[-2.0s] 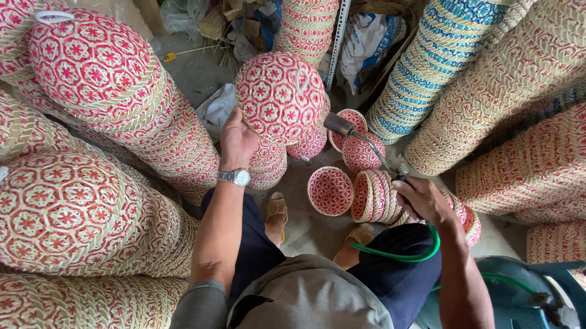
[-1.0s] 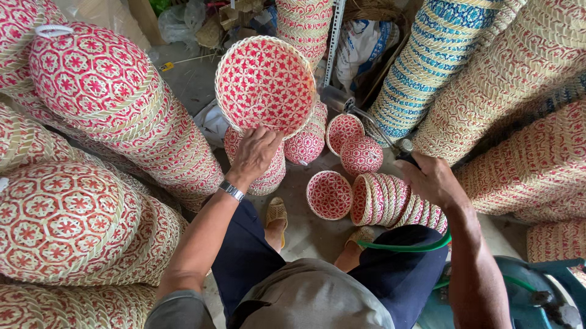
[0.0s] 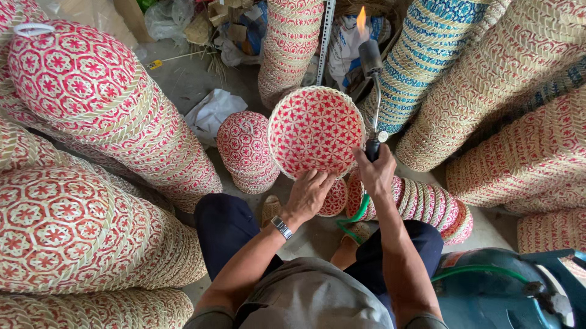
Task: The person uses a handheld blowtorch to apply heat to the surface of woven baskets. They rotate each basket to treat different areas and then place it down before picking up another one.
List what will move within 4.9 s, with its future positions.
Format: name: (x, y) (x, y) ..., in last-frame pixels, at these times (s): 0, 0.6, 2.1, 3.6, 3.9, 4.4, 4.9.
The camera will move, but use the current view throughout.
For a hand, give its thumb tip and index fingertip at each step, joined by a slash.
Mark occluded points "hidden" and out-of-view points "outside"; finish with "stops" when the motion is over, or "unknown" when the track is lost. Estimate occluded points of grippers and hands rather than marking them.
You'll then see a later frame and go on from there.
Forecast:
gas blowtorch with green hose: (377, 105) (354, 129) (341, 141) (325, 158) (339, 157) (324, 160) (360, 157)
red-patterned woven basket: (317, 133) (328, 195) (284, 135) (281, 110) (262, 99) (282, 115) (268, 100)
left hand: (333, 186)/(335, 169) (296, 177)/(292, 177) (266, 162)/(253, 147) (267, 148)/(253, 134) (254, 143)/(235, 130) (270, 154)/(256, 140) (246, 133)/(238, 122)
right hand: (358, 149)/(367, 157) (359, 170)/(370, 168) (349, 171)/(361, 176) (337, 187)/(348, 183) (352, 190)/(360, 191) (336, 188)/(346, 184) (368, 187)/(376, 201)

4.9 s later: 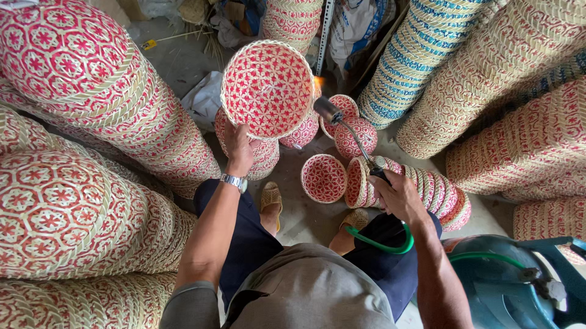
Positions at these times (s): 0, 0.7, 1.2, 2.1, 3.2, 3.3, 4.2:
gas blowtorch with green hose: (362, 149) (357, 132) (374, 159) (383, 145) (399, 150) (401, 148) (382, 139)
red-patterned woven basket: (268, 90) (292, 108) (284, 111) (280, 129) (233, 88) (244, 107) (247, 114)
left hand: (246, 124)/(237, 112) (258, 122)/(258, 114) (246, 108)/(244, 115) (248, 89)/(252, 81) (215, 117)/(209, 87) (229, 130)/(237, 105) (242, 109)/(239, 107)
right hand: (370, 180)/(377, 194) (368, 162)/(371, 171) (385, 186)/(388, 201) (404, 170)/(407, 188) (405, 188)/(401, 197) (407, 186)/(402, 194) (388, 175)/(384, 186)

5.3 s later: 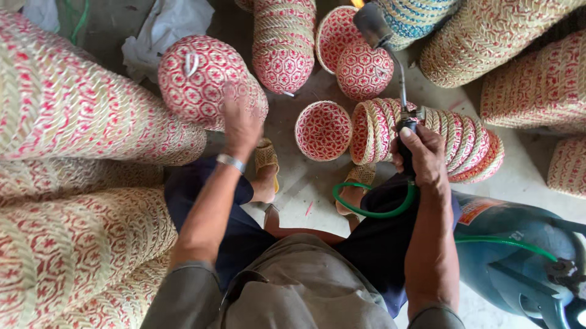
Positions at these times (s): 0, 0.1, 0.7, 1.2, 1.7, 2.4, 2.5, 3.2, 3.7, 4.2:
gas blowtorch with green hose: (403, 91) (401, 86) (397, 89) (406, 88) (413, 115) (376, 162) (377, 157) (396, 137) (371, 128) (348, 143)
red-patterned woven basket: (323, 131) (323, 131) (322, 147) (304, 168) (298, 155) (237, 47) (239, 50) (264, 66) (282, 77) (274, 67)
left hand: (258, 107)/(242, 86) (296, 134)/(292, 115) (309, 154)/(291, 152) (290, 179)/(290, 176) (283, 186)/(284, 175) (233, 123)/(214, 98) (230, 125)/(210, 100) (239, 132)/(230, 107) (249, 135)/(242, 107) (248, 132)/(236, 106)
right hand: (405, 130)/(398, 133) (403, 131)/(396, 136) (397, 130)/(393, 136) (402, 131)/(400, 140) (412, 153)/(404, 158) (393, 211)/(397, 224) (397, 204)/(400, 218) (406, 187)/(408, 205) (380, 178)/(382, 194) (364, 183)/(369, 190)

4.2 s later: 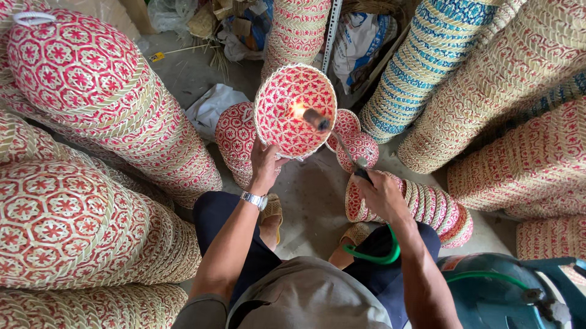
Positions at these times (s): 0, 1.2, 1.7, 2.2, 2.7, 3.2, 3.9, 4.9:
gas blowtorch with green hose: (344, 150) (362, 132) (335, 175) (318, 164) (322, 165) (334, 166) (353, 168) (380, 174)
red-patterned woven basket: (295, 111) (326, 190) (309, 151) (304, 144) (296, 133) (267, 118) (285, 126) (276, 121)
left hand: (275, 146)/(268, 130) (294, 168)/(294, 161) (276, 171)/(281, 162) (278, 176)/(275, 160) (280, 169)/(269, 150) (266, 157)/(249, 147) (264, 151)/(259, 142) (251, 97)/(245, 85)
right hand: (355, 177)/(359, 185) (362, 170)/(374, 167) (349, 198)/(357, 193) (334, 192)/(343, 188) (335, 195)/(344, 190) (345, 199)/(355, 199) (362, 206)/(367, 218) (396, 209)/(393, 224)

